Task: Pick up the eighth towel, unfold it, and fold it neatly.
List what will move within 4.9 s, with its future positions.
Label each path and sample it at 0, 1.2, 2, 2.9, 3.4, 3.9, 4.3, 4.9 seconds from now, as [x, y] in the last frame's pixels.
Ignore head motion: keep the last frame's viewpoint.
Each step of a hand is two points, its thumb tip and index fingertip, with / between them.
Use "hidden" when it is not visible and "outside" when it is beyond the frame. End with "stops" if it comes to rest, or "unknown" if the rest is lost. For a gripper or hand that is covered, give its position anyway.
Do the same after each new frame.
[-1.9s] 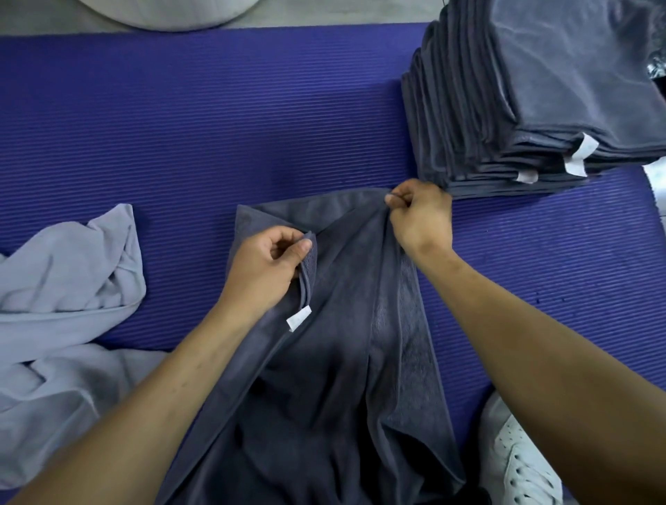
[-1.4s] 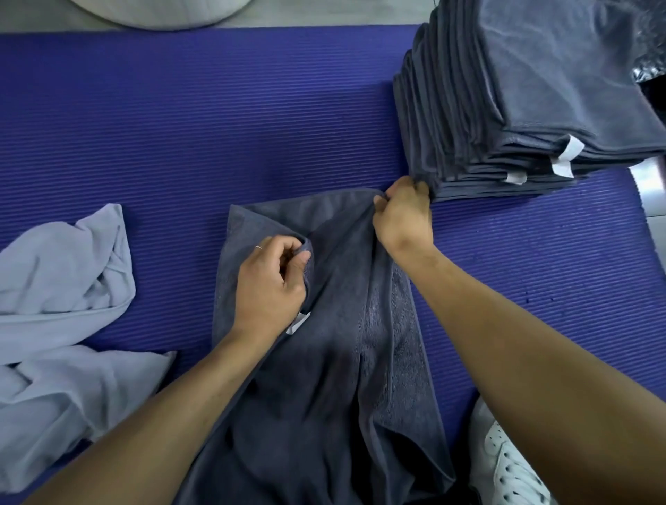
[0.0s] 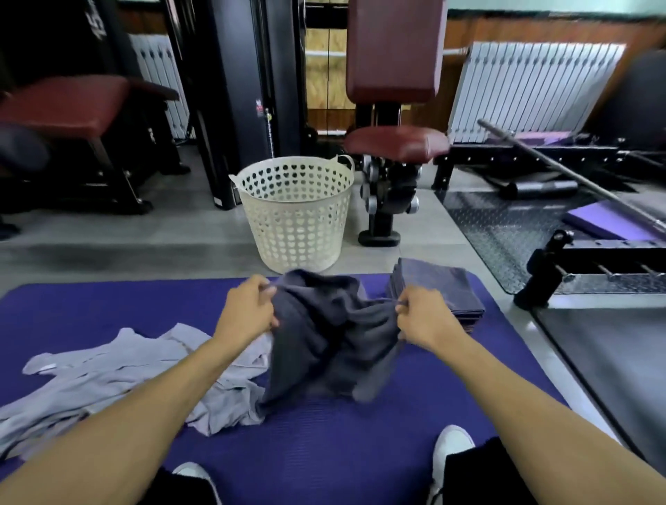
dark gray towel: [331, 335] [331, 344] [333, 424] [338, 423] [337, 423] [334, 429] [335, 420] [337, 427]
left hand: [269, 291]/[273, 297] [257, 338]/[257, 349] [296, 430]/[288, 440] [363, 396]/[366, 372] [363, 396]/[366, 373] [355, 400]/[359, 384] [351, 456]/[357, 451] outside
right hand: [403, 310]/[402, 313] [406, 342]/[403, 347] [396, 453]/[393, 458] [398, 356]/[398, 365] [400, 361]/[398, 356] [407, 381]/[409, 383] [408, 466]/[405, 463] outside

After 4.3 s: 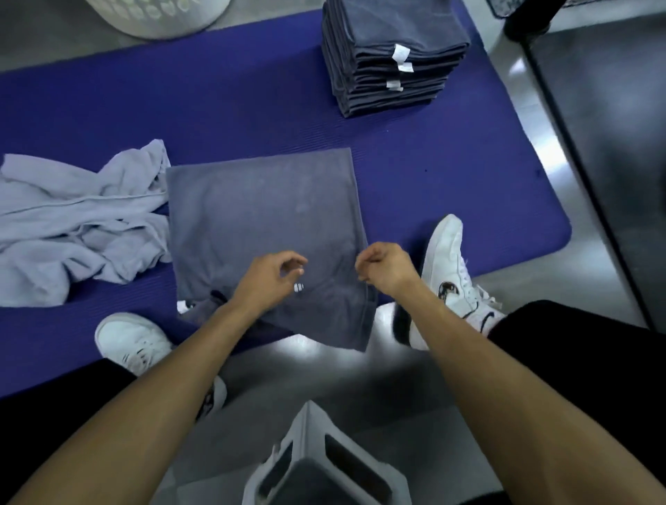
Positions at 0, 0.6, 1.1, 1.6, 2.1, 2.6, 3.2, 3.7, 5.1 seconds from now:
dark gray towel: [271, 239] [275, 246] [273, 247] [273, 250] [271, 251] [270, 249] [266, 240] [251, 248] [256, 278]
left hand: [297, 272]/[303, 265] [290, 322]/[295, 318] [333, 336]/[336, 317] [344, 322]/[352, 311] [341, 327]/[358, 317] [277, 321]/[282, 319] [204, 306]/[210, 336] [175, 341]/[175, 328] outside
right hand: [363, 267]/[358, 267] [352, 339]/[357, 337] [353, 324]/[350, 317] [366, 328]/[359, 323] [369, 315]/[363, 316] [340, 300]/[333, 290] [285, 309]/[270, 314] [297, 303]/[279, 292] unknown

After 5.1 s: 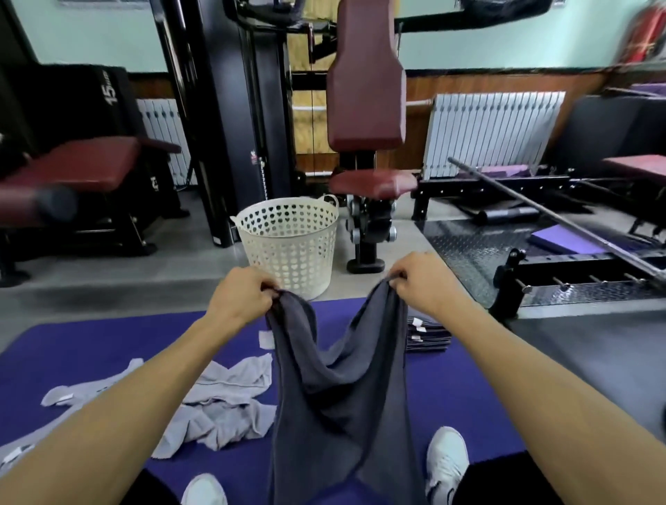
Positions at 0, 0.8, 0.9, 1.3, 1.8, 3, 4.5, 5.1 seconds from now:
dark gray towel: [341, 401] [334, 356] [333, 401] [333, 427] [335, 404] [354, 414] [340, 350] [328, 358]
left hand: [270, 291]/[279, 290] [266, 370]/[271, 368] [260, 426]/[263, 426] [270, 443]/[271, 444] [289, 373]/[287, 374] [388, 381]/[385, 382] [308, 313]/[303, 311] [288, 311]/[285, 318]
right hand: [398, 277]/[387, 278] [395, 368]/[391, 369] [400, 418]/[396, 420] [391, 448]/[394, 448] [375, 368]/[377, 375] [407, 425]/[405, 435] [382, 310]/[392, 318] [378, 320]/[381, 324]

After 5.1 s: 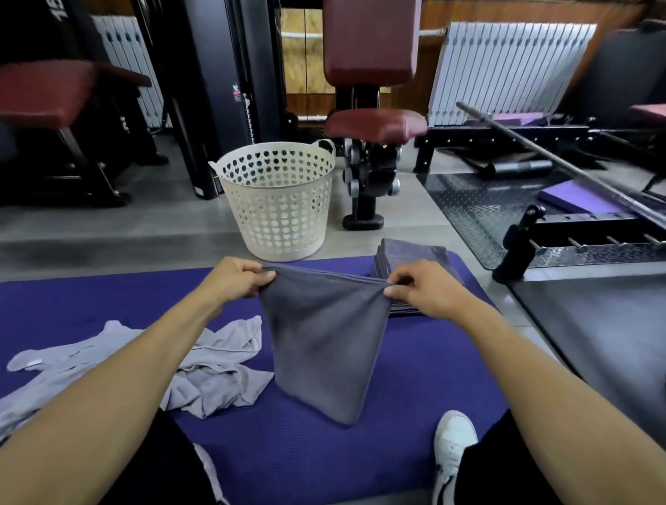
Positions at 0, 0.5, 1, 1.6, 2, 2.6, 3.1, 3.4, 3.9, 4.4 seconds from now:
dark gray towel: [325, 335] [329, 352] [334, 336] [330, 407] [327, 409] [326, 393] [326, 397] [329, 397] [329, 394] [342, 357]
left hand: [276, 278]/[272, 287] [273, 317]/[271, 319] [282, 269]/[279, 273] [284, 393]/[278, 398] [285, 401]/[278, 409] [291, 381]/[287, 386] [309, 390]/[302, 375] [306, 394]/[302, 383] [306, 385]/[302, 388] [305, 357]/[313, 357]
right hand: [386, 290]/[390, 295] [391, 302]/[391, 299] [390, 266]/[392, 273] [388, 398]/[394, 403] [370, 394]/[379, 401] [364, 380]/[368, 381] [340, 397]/[346, 380] [349, 390]/[352, 380] [352, 383]/[355, 380] [381, 357]/[377, 357]

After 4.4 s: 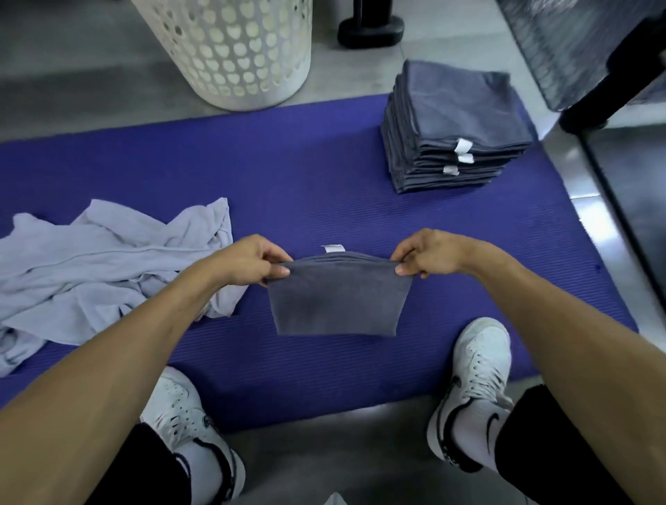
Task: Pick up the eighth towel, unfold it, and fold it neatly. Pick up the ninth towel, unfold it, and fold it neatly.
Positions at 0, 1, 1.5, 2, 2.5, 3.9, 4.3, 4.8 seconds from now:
dark gray towel: [338, 295] outside [461, 100] [453, 106] [461, 100] [470, 95] stops
light gray towel: [104, 260] [104, 260] [104, 260] [104, 260] [104, 260] [104, 260] [104, 260] [40, 279]
left hand: [285, 274]/[297, 274] outside [434, 126]/[442, 110] [397, 150]/[429, 124] [439, 118]/[455, 110] [268, 237]/[280, 234] [128, 316]/[142, 310] [169, 255]/[172, 238]
right hand: [396, 271]/[391, 272] outside [513, 155]/[506, 122] [506, 186]/[499, 140] [517, 166]/[511, 127] [361, 203]/[346, 200] [219, 269]/[212, 269] [225, 254]/[218, 255]

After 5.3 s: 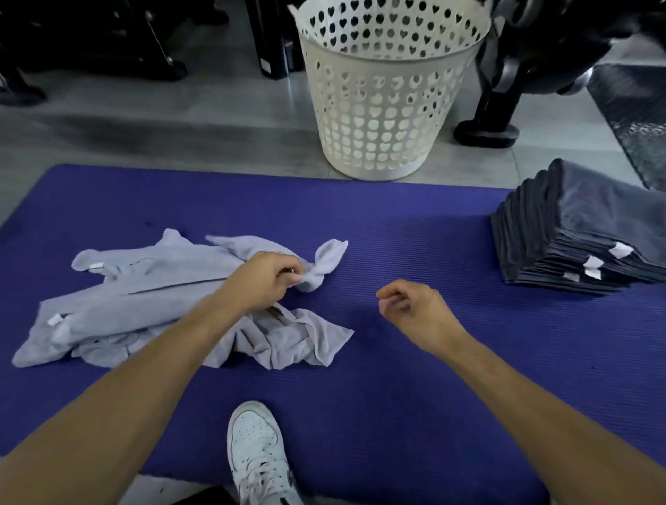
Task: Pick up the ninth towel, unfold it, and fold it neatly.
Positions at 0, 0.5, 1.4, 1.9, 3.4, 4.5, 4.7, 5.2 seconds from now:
light gray towel: [177, 286] [346, 394] [530, 420] [632, 504] [546, 419] [465, 366] [470, 356] [506, 364]
left hand: [296, 275]/[298, 282] [393, 275]/[411, 293] [656, 320]/[641, 320] outside [572, 255]/[590, 271] [520, 194]/[508, 185] [500, 198]/[500, 193] [430, 205]/[424, 199]
right hand: [382, 304]/[376, 296] [440, 377]/[459, 373] outside outside outside [578, 322]/[581, 339] [582, 293]/[576, 314] outside

